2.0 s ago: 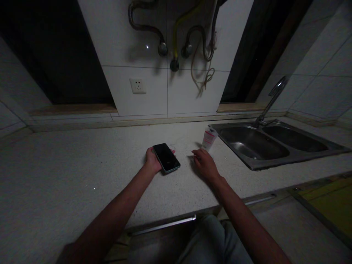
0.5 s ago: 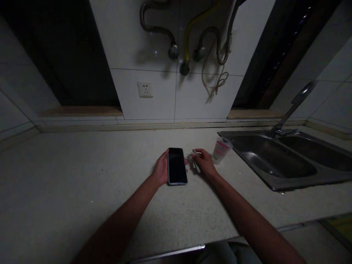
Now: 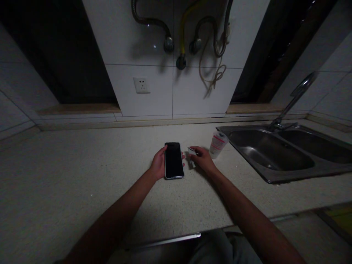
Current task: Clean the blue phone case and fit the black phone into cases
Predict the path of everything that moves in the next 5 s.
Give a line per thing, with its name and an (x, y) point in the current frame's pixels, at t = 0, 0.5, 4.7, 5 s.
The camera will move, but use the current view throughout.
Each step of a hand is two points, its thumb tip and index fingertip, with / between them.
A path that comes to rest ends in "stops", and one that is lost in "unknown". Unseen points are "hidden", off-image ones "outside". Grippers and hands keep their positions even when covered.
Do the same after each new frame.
black phone: (173, 160) (173, 159) (173, 151) (174, 150)
blue cartoon phone case: (174, 163) (173, 162) (179, 151) (178, 149)
left hand: (168, 146)/(179, 148) (169, 147)/(179, 147) (183, 156)/(169, 144) (184, 163)/(167, 143)
right hand: (189, 155)/(189, 149) (192, 154)/(190, 149) (182, 166)/(178, 158) (182, 169)/(175, 157)

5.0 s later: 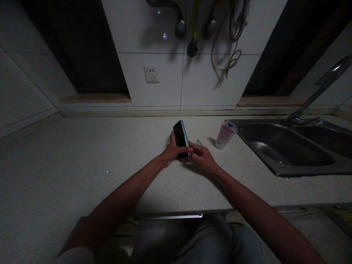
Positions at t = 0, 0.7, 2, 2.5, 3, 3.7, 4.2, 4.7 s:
black phone: (180, 137) (177, 141) (177, 145) (179, 148) (170, 133) (162, 141) stops
blue cartoon phone case: (185, 136) (177, 139) (175, 141) (185, 137) (193, 143) (183, 157) stops
right hand: (188, 154)/(181, 143) (186, 156)/(180, 147) (186, 156)/(181, 149) (195, 145)/(193, 145) (207, 140)/(209, 135) (191, 156)/(189, 148) stops

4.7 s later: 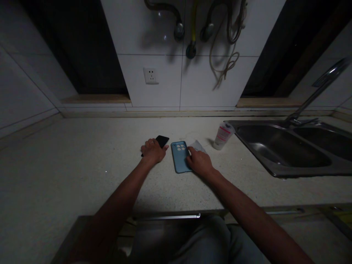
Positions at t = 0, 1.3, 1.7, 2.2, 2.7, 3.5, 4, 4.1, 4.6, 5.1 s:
black phone: (160, 142) (153, 149) stops
blue cartoon phone case: (181, 157) (183, 157) (178, 160) (183, 155) (186, 155) (182, 159) (184, 166) (182, 163) (178, 154) (176, 161)
small white wipe: (198, 146) (195, 146) (192, 141) (196, 142) (196, 147) (195, 138) (182, 143) (180, 147) (177, 165) (181, 155)
left hand: (166, 145)/(154, 139) (179, 151)/(175, 142) (172, 152)/(173, 141) (178, 148)/(178, 146) (180, 147)/(180, 146) (176, 138)/(189, 144) (177, 137)/(193, 144) (174, 138)/(191, 144) (170, 136)/(184, 141) (177, 140)/(186, 146)
right hand: (188, 156)/(188, 149) (196, 151)/(198, 150) (197, 143)/(196, 146) (197, 140)/(197, 141) (198, 140)/(198, 141) (197, 142)/(193, 140) (184, 157)/(175, 155) (182, 161)/(175, 162) (183, 171)/(185, 177) (187, 158)/(186, 160)

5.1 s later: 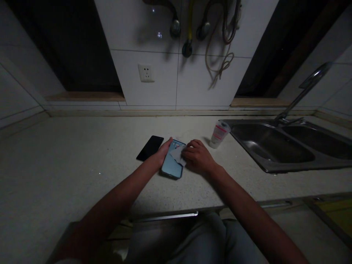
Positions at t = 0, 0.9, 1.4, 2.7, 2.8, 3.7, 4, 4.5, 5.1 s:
blue cartoon phone case: (174, 160) (179, 168) (181, 165) stops
small white wipe: (178, 154) (180, 155) (178, 158) (186, 149) (184, 149) (182, 153) (185, 155) (196, 146) (200, 151)
left hand: (174, 139)/(183, 145) (180, 140)/(191, 153) (176, 139)/(187, 149) (179, 139)/(193, 152) (180, 139)/(193, 153) (177, 139)/(193, 149) (177, 139)/(194, 148) (178, 139)/(191, 150) (190, 150)/(188, 149)
right hand: (184, 157)/(183, 159) (183, 152)/(177, 147) (181, 153)/(174, 151) (191, 146)/(188, 148) (189, 146)/(186, 148) (189, 156)/(183, 151) (189, 156)/(185, 156) (204, 143)/(200, 143) (191, 145)/(193, 146)

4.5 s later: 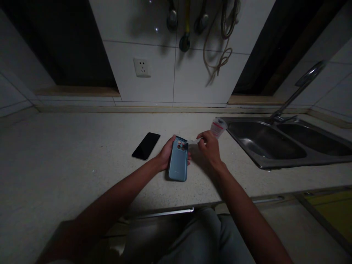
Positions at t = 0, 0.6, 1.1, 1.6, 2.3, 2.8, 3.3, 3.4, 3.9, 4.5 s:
blue cartoon phone case: (179, 159) (178, 162) (178, 161) (183, 167) (175, 150) (175, 153) (174, 156) (173, 155) (174, 148) (174, 154)
small white wipe: (193, 143) (196, 148) (198, 136) (181, 144) (166, 166) (181, 153) (180, 139) (181, 143) (161, 164) (177, 171)
left hand: (175, 136)/(187, 147) (186, 147)/(185, 146) (177, 139)/(188, 141) (175, 137)/(191, 144) (166, 132)/(180, 134) (166, 131)/(180, 134) (168, 132)/(183, 136) (167, 132)/(181, 136) stops
right hand: (200, 140)/(197, 140) (188, 142)/(189, 143) (197, 135)/(197, 129) (183, 145)/(178, 143) (175, 180)/(165, 174) (183, 165)/(177, 156) (176, 156)/(175, 140) (174, 163)/(174, 146) (163, 183)/(160, 163) (185, 180)/(176, 179)

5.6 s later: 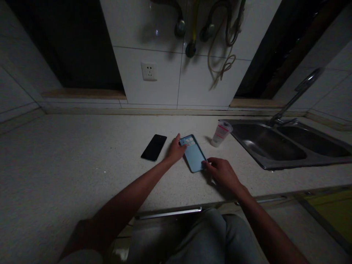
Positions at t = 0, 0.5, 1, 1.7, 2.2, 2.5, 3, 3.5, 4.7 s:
blue cartoon phone case: (193, 153) (191, 159) (193, 161) stops
small white wipe: (204, 166) (203, 164) (198, 151) (186, 142) (182, 137) (188, 146) (188, 148) hidden (186, 151)
white and pink tube: (221, 133) (221, 133) (221, 133) (221, 133) (217, 133) (209, 138) (207, 141) (207, 143) (219, 135)
left hand: (186, 142)/(181, 134) (190, 151)/(190, 143) (195, 149)/(197, 145) (190, 142)/(187, 142) (186, 139)/(182, 137) (197, 146)/(194, 140) (199, 148)/(197, 144) (198, 149)/(198, 145) (193, 141)/(192, 141)
right hand: (204, 161)/(203, 166) (200, 161)/(200, 165) (199, 151)/(202, 146) (230, 135)/(236, 131) (214, 133)/(215, 133) (209, 139)/(210, 137) (209, 142)/(207, 140) (211, 140)/(209, 141) (221, 135)/(221, 133)

